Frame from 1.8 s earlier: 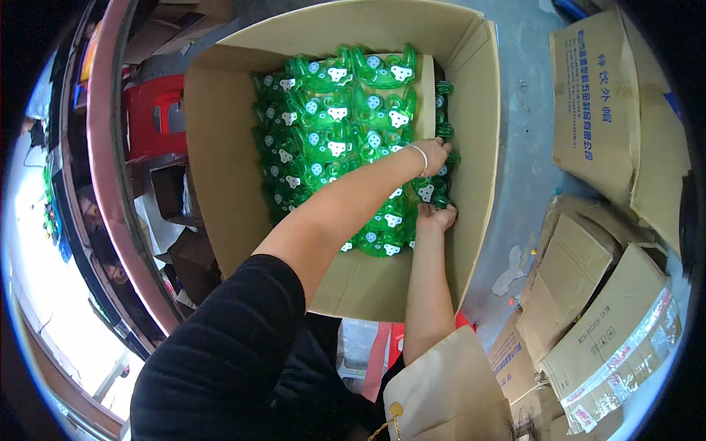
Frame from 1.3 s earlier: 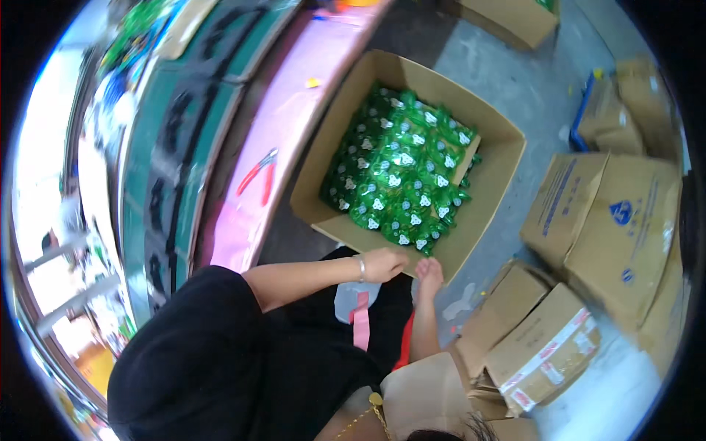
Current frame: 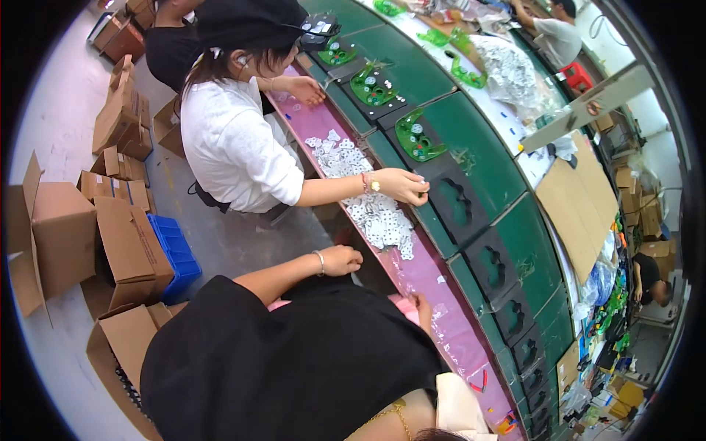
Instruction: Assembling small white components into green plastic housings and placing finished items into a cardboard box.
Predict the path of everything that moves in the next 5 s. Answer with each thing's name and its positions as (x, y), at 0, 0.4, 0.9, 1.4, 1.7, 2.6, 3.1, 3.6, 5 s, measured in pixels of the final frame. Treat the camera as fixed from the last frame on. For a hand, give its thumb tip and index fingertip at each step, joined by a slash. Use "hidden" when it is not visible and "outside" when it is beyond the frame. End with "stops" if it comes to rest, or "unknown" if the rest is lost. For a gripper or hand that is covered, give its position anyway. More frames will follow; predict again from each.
small white component: hidden hidden hidden hidden hidden (421, 202) (426, 189) (469, 199) (428, 208)
left hand: (357, 271)/(359, 265) (357, 237)/(357, 235) (362, 239)/(362, 236) (353, 244)/(352, 241) (346, 239)/(345, 237) (420, 201)/(425, 197) (426, 181)/(429, 182) (469, 188)/(468, 186) (422, 199)/(422, 198)
right hand: (410, 298)/(411, 294) (410, 254)/(411, 253) (422, 265)/(424, 258) (412, 258)/(413, 253) (400, 231)/(408, 224) (431, 202)/(425, 200) (430, 196)/(430, 195) (472, 208)/(469, 209) (458, 201)/(463, 195)

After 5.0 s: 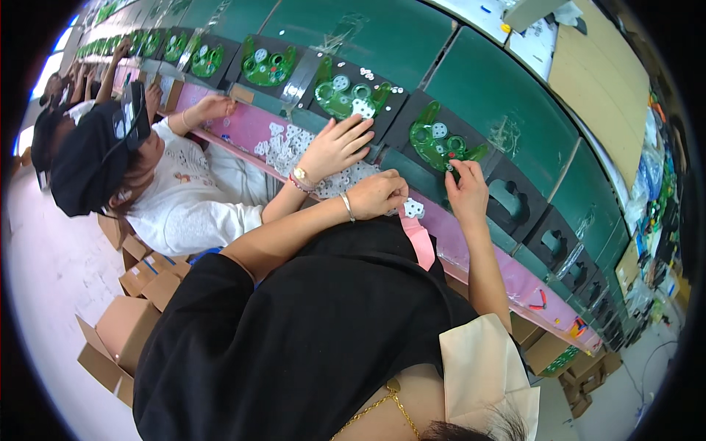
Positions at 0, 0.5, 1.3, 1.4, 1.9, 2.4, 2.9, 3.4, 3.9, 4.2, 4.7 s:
small white component: (414, 207) (404, 237) (420, 242) (420, 242) (424, 240) (423, 237) (425, 237) (427, 237) (429, 236) stops
left hand: (402, 200)/(402, 195) (392, 233)/(391, 229) (412, 238)/(413, 232) (414, 237)/(415, 231) (418, 235)/(420, 229) (418, 232)/(420, 226) unknown
right hand: (452, 173)/(456, 163) (448, 185)/(447, 177) (460, 202)/(461, 194) (462, 203)/(464, 195) (467, 202)/(472, 198) (474, 207)/(478, 203) (483, 212)/(486, 209) (491, 216)/(490, 209) (499, 219)/(497, 212) (502, 222)/(503, 214) (505, 223)/(507, 218)

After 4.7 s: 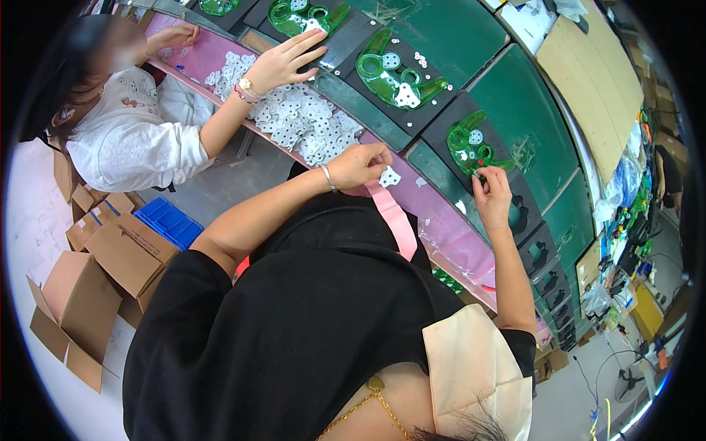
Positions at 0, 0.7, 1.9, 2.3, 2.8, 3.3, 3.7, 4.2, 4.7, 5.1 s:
small white component: (389, 176) (389, 177) hidden (391, 181) (392, 180) (394, 178) (398, 181) (466, 193) (527, 227) (538, 225)
right hand: (477, 179)/(481, 172) (488, 188)/(494, 175) (497, 200)/(500, 193) (499, 206)/(503, 202) (503, 210)/(509, 201) (505, 218)/(510, 209) (509, 228)/(515, 214) (482, 217)/(477, 203) (532, 235)/(529, 230) (543, 230)/(542, 230)

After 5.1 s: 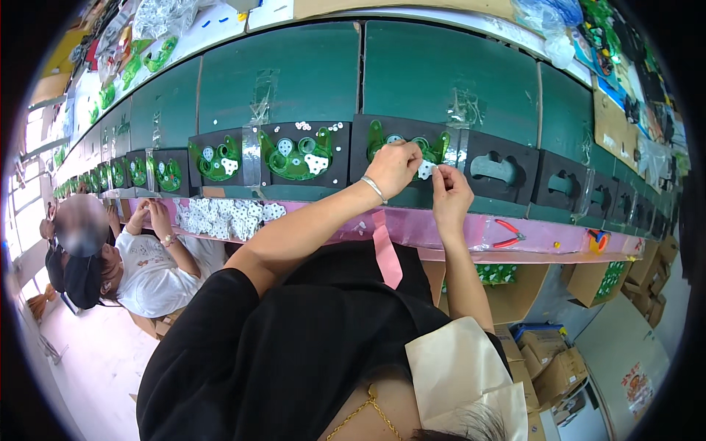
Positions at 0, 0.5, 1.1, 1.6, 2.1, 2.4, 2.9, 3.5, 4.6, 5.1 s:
small white component: (426, 169) (427, 165) (429, 163) (427, 163) (434, 170) (368, 176) (318, 171) (323, 170) (237, 178) (240, 173)
green plastic housing: (414, 150) (414, 150) (414, 150) (414, 150) (431, 157) (377, 162) (341, 152) (347, 154) (279, 155) (279, 152)
left hand: (418, 160)/(416, 158) (416, 160)/(407, 153) (408, 161)/(399, 157) (374, 147)/(363, 141) (378, 142)/(367, 138) (305, 158)/(295, 160) (267, 156)/(260, 156) (266, 154)/(261, 150) (191, 175)/(196, 168) (197, 162)/(201, 153)
right hand: (437, 169)/(440, 169) (435, 177)/(443, 170) (415, 188)/(422, 164) (449, 158)/(459, 145) (454, 144)/(461, 139) (383, 143)/(388, 136) (323, 158)/(342, 142) (334, 150)/(350, 135) (240, 155)/(256, 139) (238, 151)/(249, 140)

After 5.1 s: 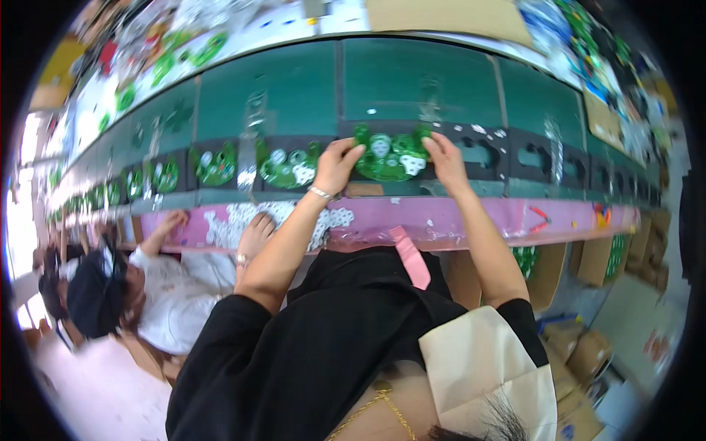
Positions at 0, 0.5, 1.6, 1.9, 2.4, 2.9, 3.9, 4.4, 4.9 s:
small white component: (413, 164) (477, 193) (525, 285) (521, 280) (515, 274) (515, 281) hidden hidden hidden
green plastic housing: (390, 158) (462, 178) (529, 286) (524, 282) (519, 277) (519, 284) hidden hidden hidden
flat cardboard sheet: (447, 15) (447, 15) (447, 15) (447, 15) (447, 15) (447, 15) (447, 15) outside outside
left hand: (359, 149)/(355, 141) (434, 156)/(434, 157) (539, 289)/(537, 282) (533, 287)/(531, 281) (529, 283)/(527, 278) (530, 282)/(532, 281) (514, 76)/(508, 83) outside (579, 14)/(575, 11)
right hand: (425, 141)/(423, 135) (502, 183)/(497, 175) (524, 297)/(522, 295) (520, 293)/(518, 290) (515, 287)/(511, 284) (516, 286)/(515, 284) (522, 267)/(517, 265) (517, 240)/(512, 244) (523, 244)/(519, 245)

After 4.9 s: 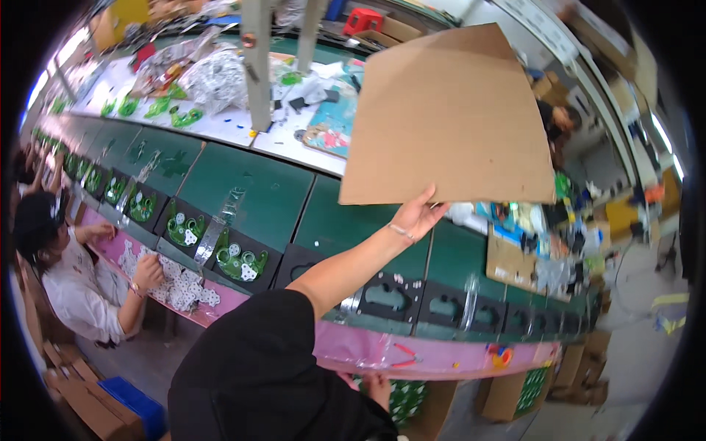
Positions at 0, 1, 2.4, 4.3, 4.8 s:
flat cardboard sheet: (447, 123) outside (408, 391) (403, 379) (400, 394)
left hand: (430, 189)/(436, 184) outside (363, 377)/(360, 372) (361, 337)/(359, 330) (365, 363)/(364, 355)
right hand: (370, 376)/(367, 377) outside (356, 416)/(352, 414) (360, 408)/(363, 410) (354, 427)/(358, 430)

